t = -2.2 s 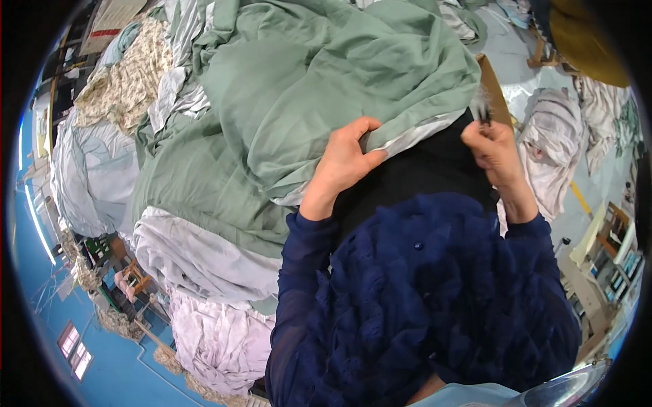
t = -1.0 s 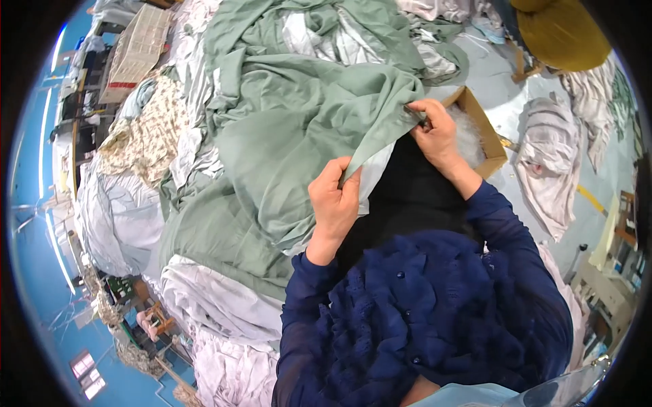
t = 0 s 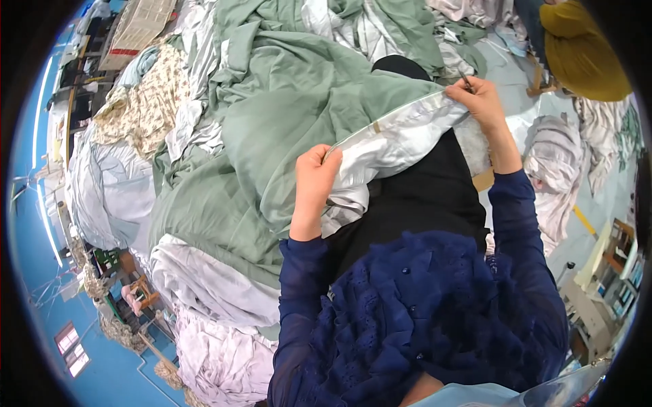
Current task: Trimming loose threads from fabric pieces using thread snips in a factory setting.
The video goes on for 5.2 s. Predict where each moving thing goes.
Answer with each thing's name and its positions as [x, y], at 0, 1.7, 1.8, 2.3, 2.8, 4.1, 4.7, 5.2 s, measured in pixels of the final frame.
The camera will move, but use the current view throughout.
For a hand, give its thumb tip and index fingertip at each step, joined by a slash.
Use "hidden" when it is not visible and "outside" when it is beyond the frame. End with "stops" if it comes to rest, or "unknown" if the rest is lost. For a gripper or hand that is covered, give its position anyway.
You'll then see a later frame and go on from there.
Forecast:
green and white fabric cover: [321, 117] [285, 125] [282, 129] [263, 117] [261, 161] [286, 120] [292, 124] [239, 139]
black thread snips: [468, 84] [365, 68] [356, 70] [323, 110] [331, 116] [383, 23] [396, 22] [344, 96]
left hand: [338, 152]/[340, 155] [264, 173]/[270, 177] [264, 176]/[269, 180] [312, 146]/[305, 140] [150, 298]/[135, 289] [171, 299]/[168, 295] [334, 180]/[339, 163] [178, 233]/[174, 231]
right hand: [450, 90]/[452, 93] [352, 90]/[358, 90] [345, 93]/[350, 93] [307, 136]/[305, 129] [328, 128]/[321, 118] [370, 30]/[363, 26] [380, 24]/[380, 19] [338, 104]/[334, 103]

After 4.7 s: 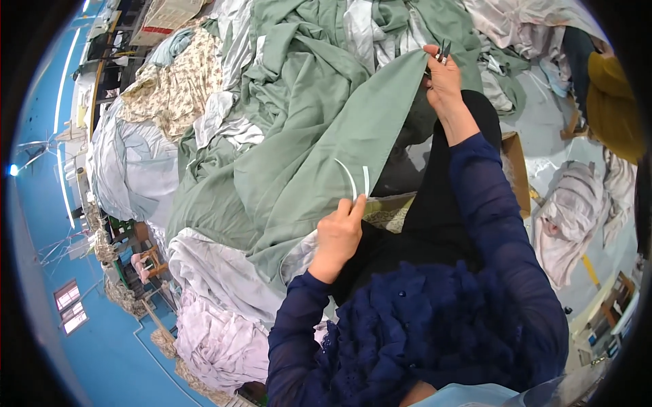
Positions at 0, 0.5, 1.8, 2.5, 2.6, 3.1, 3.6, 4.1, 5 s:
green and white fabric cover: [321, 153] [267, 166] [271, 193] [294, 181] [294, 178] [294, 184] [296, 200] [294, 162] [299, 171]
black thread snips: [442, 54] [376, 138] [288, 235] [368, 193] [369, 187] [394, 93] [491, 36] [320, 238] [395, 215]
left hand: [355, 213]/[362, 198] [200, 241]/[196, 239] [220, 233]/[216, 231] [198, 236]/[196, 236] [195, 237]/[192, 238] [152, 243]/[147, 237] [215, 47]/[240, 19] [289, 246]/[274, 231] [306, 231]/[295, 214]
right hand: [425, 53]/[426, 48] [369, 144]/[366, 143] [286, 235]/[287, 232] [363, 205]/[358, 179] [363, 200]/[361, 179] [377, 101]/[382, 102] [453, 29]/[435, 13] [324, 245]/[292, 220] [374, 219]/[380, 216]

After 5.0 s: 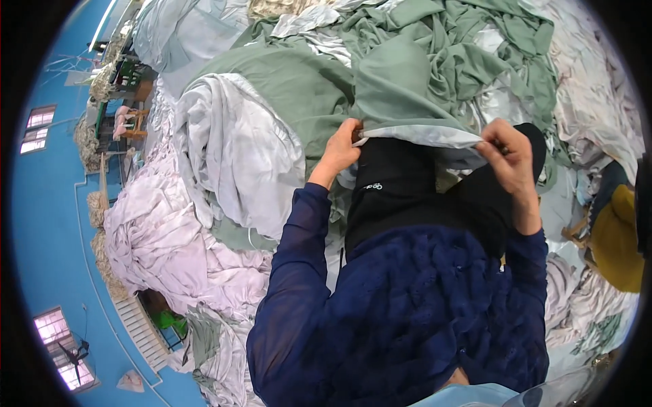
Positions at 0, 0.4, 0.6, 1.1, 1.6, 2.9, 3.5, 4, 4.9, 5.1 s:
green and white fabric cover: [423, 81] [446, 88] [450, 93] [452, 89] [459, 85] [488, 66] [485, 61] [494, 65] [503, 91] [469, 112]
black thread snips: [501, 150] [559, 186] [556, 191] [564, 193] [533, 168] hidden hidden hidden [603, 192] [565, 202]
left hand: [357, 145]/[360, 123] [361, 134]/[359, 114] [352, 129]/[356, 119] [335, 101]/[338, 83] [395, 113]/[404, 102] [394, 114]/[401, 102] [390, 113]/[397, 100] [378, 109]/[380, 102] [311, 93]/[307, 80] [328, 108]/[325, 98]
right hand: [482, 144]/[488, 144] [551, 175]/[552, 178] [547, 186]/[546, 186] [557, 189]/[564, 179] [528, 172]/[536, 170] [529, 182]/[533, 179] [530, 176]/[532, 176] [531, 178]/[534, 177] [603, 185]/[610, 176] [565, 205]/[569, 194]

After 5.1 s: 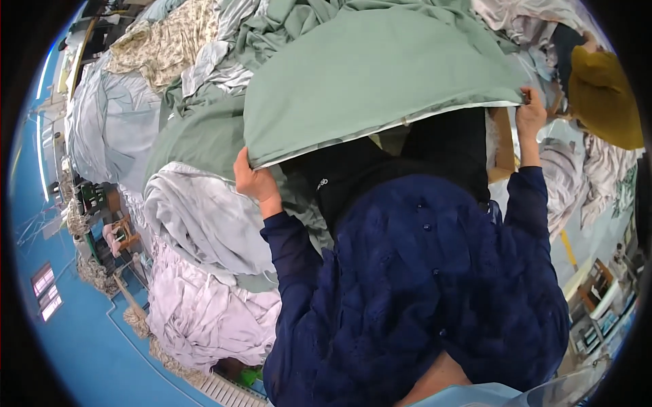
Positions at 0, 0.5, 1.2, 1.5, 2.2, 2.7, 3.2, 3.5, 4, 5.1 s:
green and white fabric cover: [377, 76] [374, 95] [374, 94] [361, 99] [366, 88] [373, 94] [370, 96] [367, 97] [388, 97] [368, 85]
black thread snips: [526, 99] [486, 126] [468, 142] [439, 133] [544, 118] [550, 120] [554, 123] [555, 121] hidden [377, 142]
left hand: [256, 152]/[248, 146] [262, 161]/[254, 155] [260, 163]/[251, 156] [256, 163]/[248, 157] [289, 154]/[279, 150] [301, 163]/[298, 152] [298, 167]/[296, 156] [294, 166]/[292, 156] [313, 160]/[311, 154] [358, 141]/[355, 138]
right hand: [528, 101]/[526, 89] [479, 123]/[485, 99] [473, 144]/[468, 126] [443, 137]/[438, 111] [544, 108]/[541, 97] [547, 112]/[547, 105] [549, 115]/[549, 109] [551, 116]/[550, 110] [548, 122]/[549, 112] [384, 150]/[378, 130]

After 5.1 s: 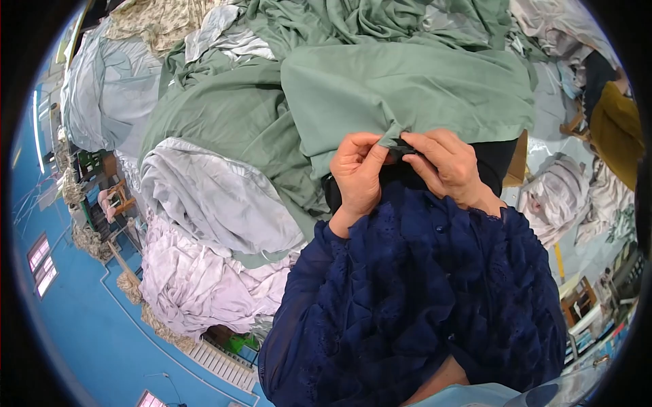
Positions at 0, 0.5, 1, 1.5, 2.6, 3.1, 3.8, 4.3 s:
black thread snips: [404, 149] [405, 146] [406, 146] [406, 145] [418, 138] [423, 140] [416, 139] [419, 134]
right hand: [410, 157]/[408, 137] [412, 154]/[410, 135] [414, 153]/[411, 136] [412, 153]/[411, 134] [420, 145]/[415, 132] [421, 147]/[418, 129] [416, 146]/[415, 128] [423, 141]/[421, 125]

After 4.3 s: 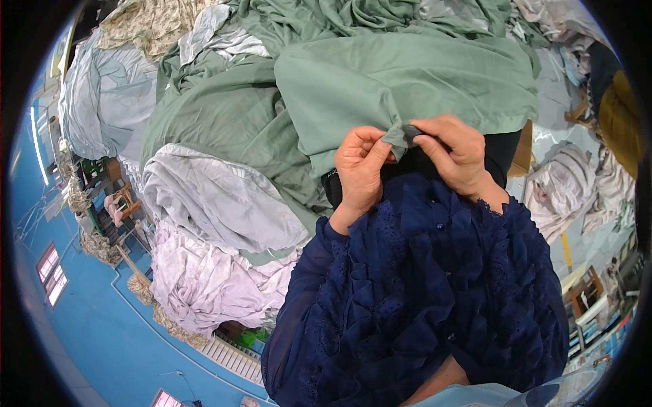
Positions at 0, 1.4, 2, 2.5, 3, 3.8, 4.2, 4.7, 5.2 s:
green and white fabric cover: [402, 74] [408, 58] [395, 58] [406, 47] [418, 48] [394, 59] stops
black thread snips: [417, 132] [534, 95] [534, 94] [535, 99] [531, 94] [432, 115] [437, 118] [474, 93] [523, 116]
left hand: [385, 139]/[381, 133] [299, 110]/[299, 112] [310, 107]/[308, 110] [386, 91]/[379, 79] [377, 90]/[372, 98] [412, 102]/[416, 110] [413, 104]/[415, 112] [410, 100]/[413, 108] [408, 100]/[411, 107]
right hand: [421, 138]/[418, 123] [518, 99]/[520, 100] [517, 93]/[523, 102] [519, 95]/[522, 101] [518, 95]/[518, 98] [418, 121]/[427, 103] [431, 117]/[438, 116] [456, 98]/[457, 103] [510, 116]/[512, 119]

